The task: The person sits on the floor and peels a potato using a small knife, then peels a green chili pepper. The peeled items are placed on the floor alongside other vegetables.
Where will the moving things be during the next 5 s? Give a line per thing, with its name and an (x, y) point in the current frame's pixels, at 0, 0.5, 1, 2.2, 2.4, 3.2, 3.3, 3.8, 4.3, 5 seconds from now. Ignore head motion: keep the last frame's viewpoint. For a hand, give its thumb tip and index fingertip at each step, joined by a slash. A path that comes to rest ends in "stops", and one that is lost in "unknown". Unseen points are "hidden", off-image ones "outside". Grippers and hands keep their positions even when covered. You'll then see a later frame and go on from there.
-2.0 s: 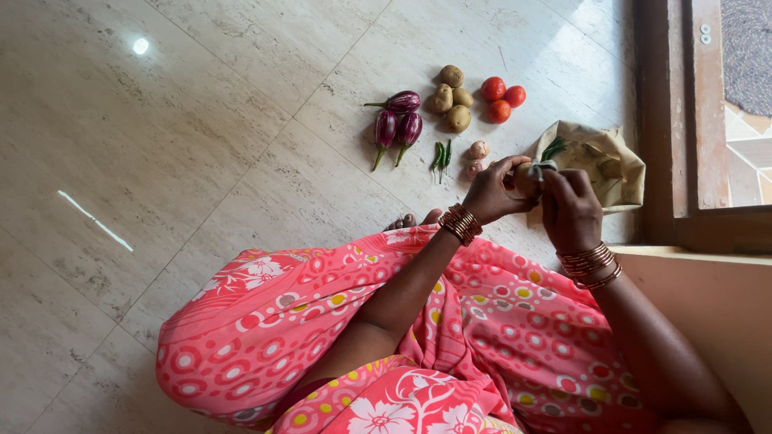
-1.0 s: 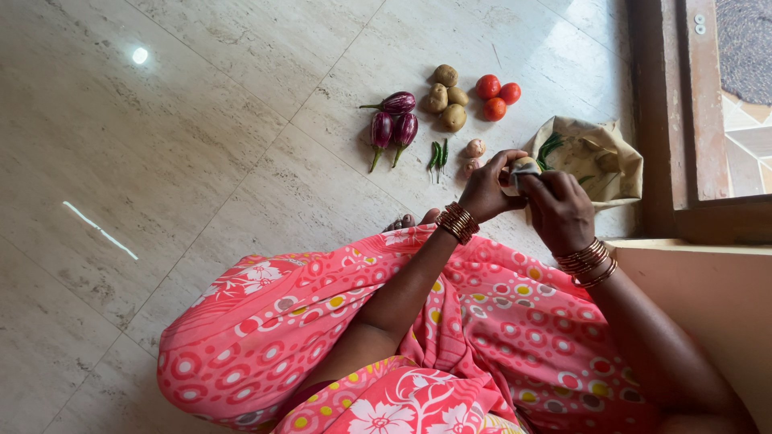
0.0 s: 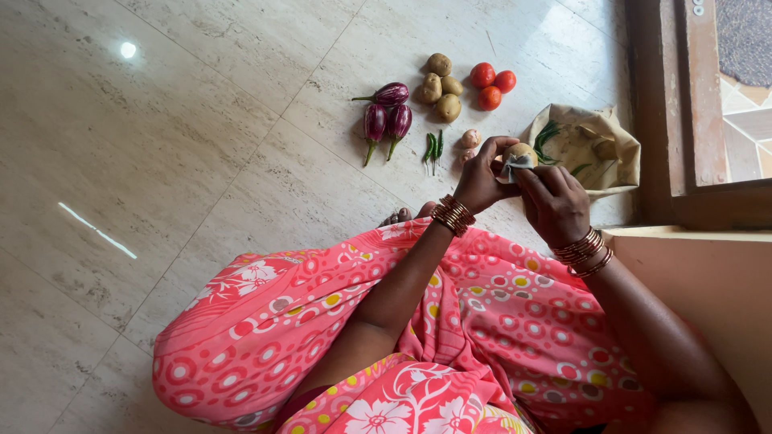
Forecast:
brown potato: (520, 157) (522, 167) (510, 161) (514, 167) (513, 166) (520, 171) (516, 170) (517, 172) (495, 166) (428, 110)
small grey cloth: (516, 165) (545, 164) (526, 160) (540, 164) (539, 160) (543, 163) (539, 158) (541, 156) (519, 180) (511, 228)
left hand: (529, 187)/(514, 142) (528, 194)/(517, 147) (526, 190)/(511, 143) (526, 190)/(509, 148) (528, 189)/(509, 147) (524, 196)/(513, 151) (525, 194)/(512, 150) (524, 196)/(517, 153) (508, 185)/(490, 150) (448, 119)/(429, 87)
right hand: (522, 184)/(518, 169) (549, 166)/(541, 163) (527, 177)/(528, 164) (542, 166)/(540, 162) (541, 170)/(542, 166) (544, 166)/(548, 162) (540, 168)/(546, 163) (540, 169)/(544, 162) (524, 190)/(524, 184) (515, 233)/(522, 231)

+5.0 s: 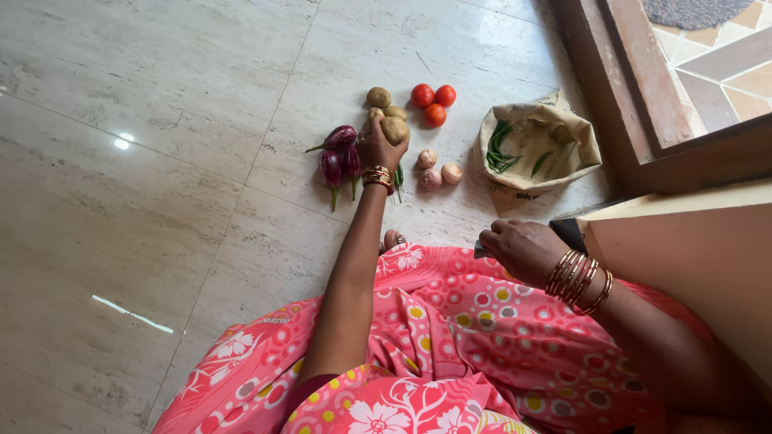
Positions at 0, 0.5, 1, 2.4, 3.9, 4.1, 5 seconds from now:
brown potato: (393, 130) (398, 113) (405, 111) (396, 112) stops
small grey cloth: (480, 250) (488, 249) (493, 250) hidden (423, 212) (442, 187) (449, 184)
green chili pepper: hidden hidden hidden (529, 155) (448, 182) (458, 192) (460, 193)
left hand: (409, 140)/(381, 114) (410, 128)/(388, 99) (421, 124)/(391, 87) (533, 141)/(524, 141) (432, 202)/(439, 203) (452, 203)/(459, 195) (449, 203)/(457, 190)
right hand: (484, 255)/(493, 250) (496, 251)/(498, 245) (505, 251)/(501, 245) (485, 261)/(490, 253) (437, 225)/(425, 211) (451, 197)/(445, 183) (459, 196)/(452, 184)

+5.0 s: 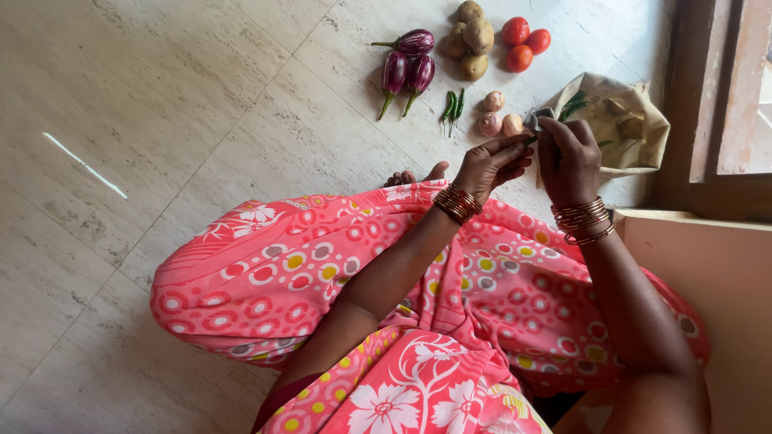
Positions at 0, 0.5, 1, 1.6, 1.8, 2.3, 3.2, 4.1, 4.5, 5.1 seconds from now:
small grey cloth: (539, 121) (506, 148) (522, 141) (544, 131) (514, 151) (540, 129) (537, 131) (525, 143) (523, 145) (513, 151)
green chili pepper: (531, 140) (521, 130) (510, 152) (523, 146) (524, 136) (522, 147) (516, 150) (509, 154) (506, 155) (520, 138)
left hand: (517, 146)/(527, 136) (503, 150)/(508, 144) (508, 155)/(514, 151) (505, 155)/(513, 154) (497, 155)/(503, 154) (505, 156)/(513, 156) (501, 156)/(508, 156) (500, 158)/(505, 155) (498, 158)/(504, 153) (492, 154)/(497, 154)
right hand: (544, 136)/(543, 121) (512, 165)/(509, 150) (526, 156)/(526, 141) (542, 145)/(546, 134) (515, 167)/(516, 154) (546, 141)/(550, 129) (537, 144)/(545, 135) (529, 157)/(529, 143) (528, 157)/(527, 144) (518, 164)/(517, 151)

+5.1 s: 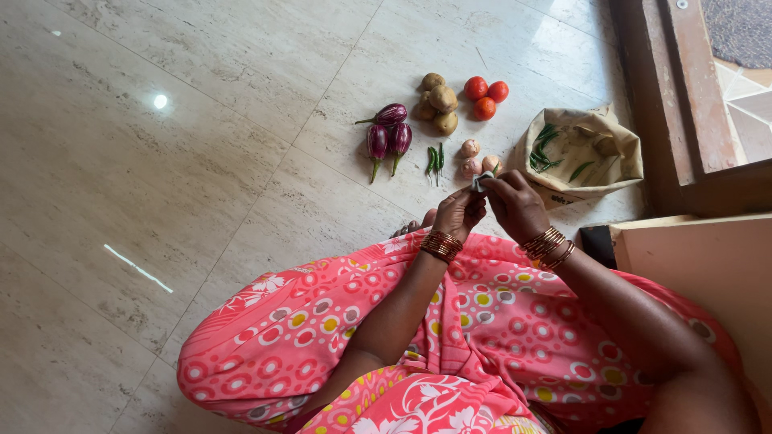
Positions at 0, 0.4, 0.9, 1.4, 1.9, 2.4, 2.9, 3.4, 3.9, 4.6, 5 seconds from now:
small grey cloth: (481, 182) (499, 166) (497, 167) (476, 187) (503, 165) (486, 179) (483, 182) (501, 166) (485, 181) (479, 186) (499, 169)
green chili pepper: (495, 169) (496, 182) (492, 181) (479, 169) (492, 181) (493, 170) (487, 173) (492, 182) (482, 188) (492, 172) (495, 184)
left hand: (473, 187)/(478, 186) (488, 194)/(490, 188) (482, 191)/(487, 190) (469, 189)/(473, 185) (485, 193)/(493, 193) (479, 192)/(485, 190) (476, 189)/(480, 190) (482, 192)/(488, 189) (481, 193)/(483, 185) (483, 195)/(482, 183) (490, 197)/(491, 187)
right hand: (489, 192)/(485, 182) (504, 176)/(501, 166) (501, 178)/(500, 168) (482, 199)/(480, 188) (506, 174)/(506, 165) (492, 190)/(490, 179) (489, 194)/(487, 184) (506, 176)/(505, 167) (490, 191)/(487, 182) (485, 197)/(483, 186) (503, 178)/(503, 168)

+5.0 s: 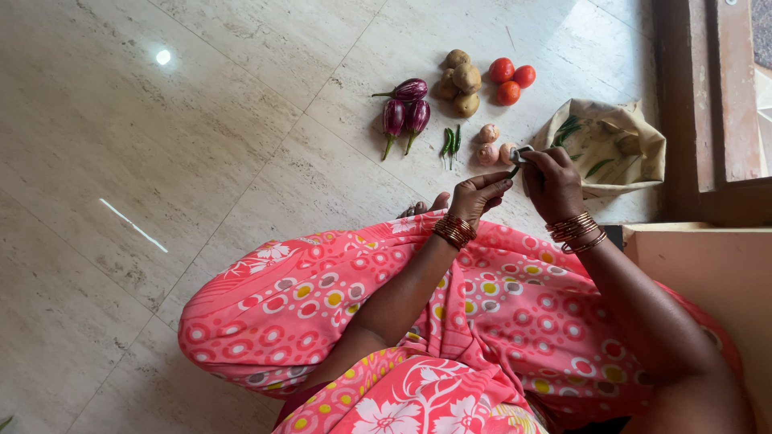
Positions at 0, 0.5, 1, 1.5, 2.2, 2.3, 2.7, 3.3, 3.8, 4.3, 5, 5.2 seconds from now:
small grey cloth: (521, 156) (508, 164) (506, 168) (521, 157) (525, 153) (526, 153) (503, 170) (505, 167) (526, 153) (512, 160) (509, 161) (529, 150)
green chili pepper: (513, 171) (502, 173) (499, 175) (512, 173) (514, 172) (513, 172) (500, 161) (503, 155) (515, 172) (504, 172) (501, 173) (511, 171)
left hand: (507, 185)/(508, 175) (502, 184)/(501, 173) (493, 176)/(497, 175) (504, 182)/(512, 183) (503, 183)/(509, 178) (502, 182)/(508, 177) (490, 177)/(493, 169) (490, 175)/(496, 168) (504, 182)/(511, 174) (497, 177)/(503, 174) (494, 178)/(499, 174) (499, 179)/(506, 177)
right hand: (525, 165)/(525, 154) (513, 176)/(512, 164) (510, 180)/(508, 169) (525, 166)/(526, 156) (528, 164)/(529, 155) (528, 163)/(531, 154) (509, 183)/(507, 173) (511, 182)/(510, 171) (531, 162)/(531, 152) (518, 173)/(518, 162) (515, 174)/(514, 164) (531, 159)/(535, 150)

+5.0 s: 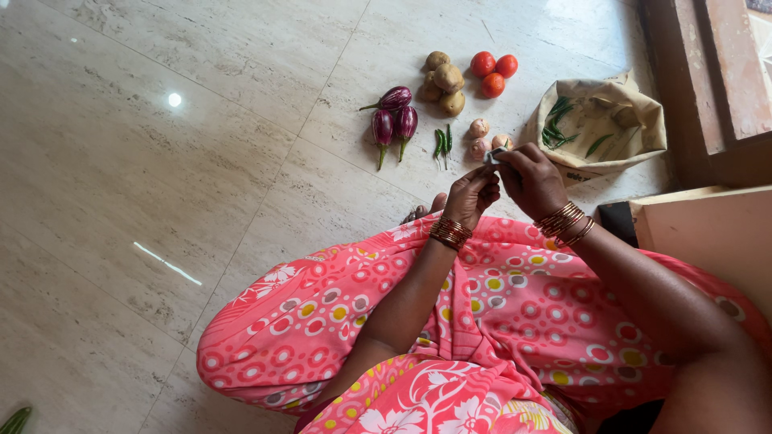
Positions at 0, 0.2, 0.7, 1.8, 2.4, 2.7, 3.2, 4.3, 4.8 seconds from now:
small grey cloth: (495, 156) (514, 141) (493, 159) (501, 154) (511, 143) (488, 166) (502, 153) (491, 160) (495, 159)
green chili pepper: (495, 166) (504, 163) (505, 150) (499, 167) (502, 163) (502, 154) (496, 168) (496, 150) (498, 149)
right hand: (502, 168)/(500, 158) (517, 150)/(520, 141) (502, 172)/(498, 160) (506, 164)/(506, 154) (513, 151)/(516, 143) (494, 180)/(490, 168) (503, 163)/(505, 155) (498, 174)/(498, 162) (501, 171)/(500, 160)

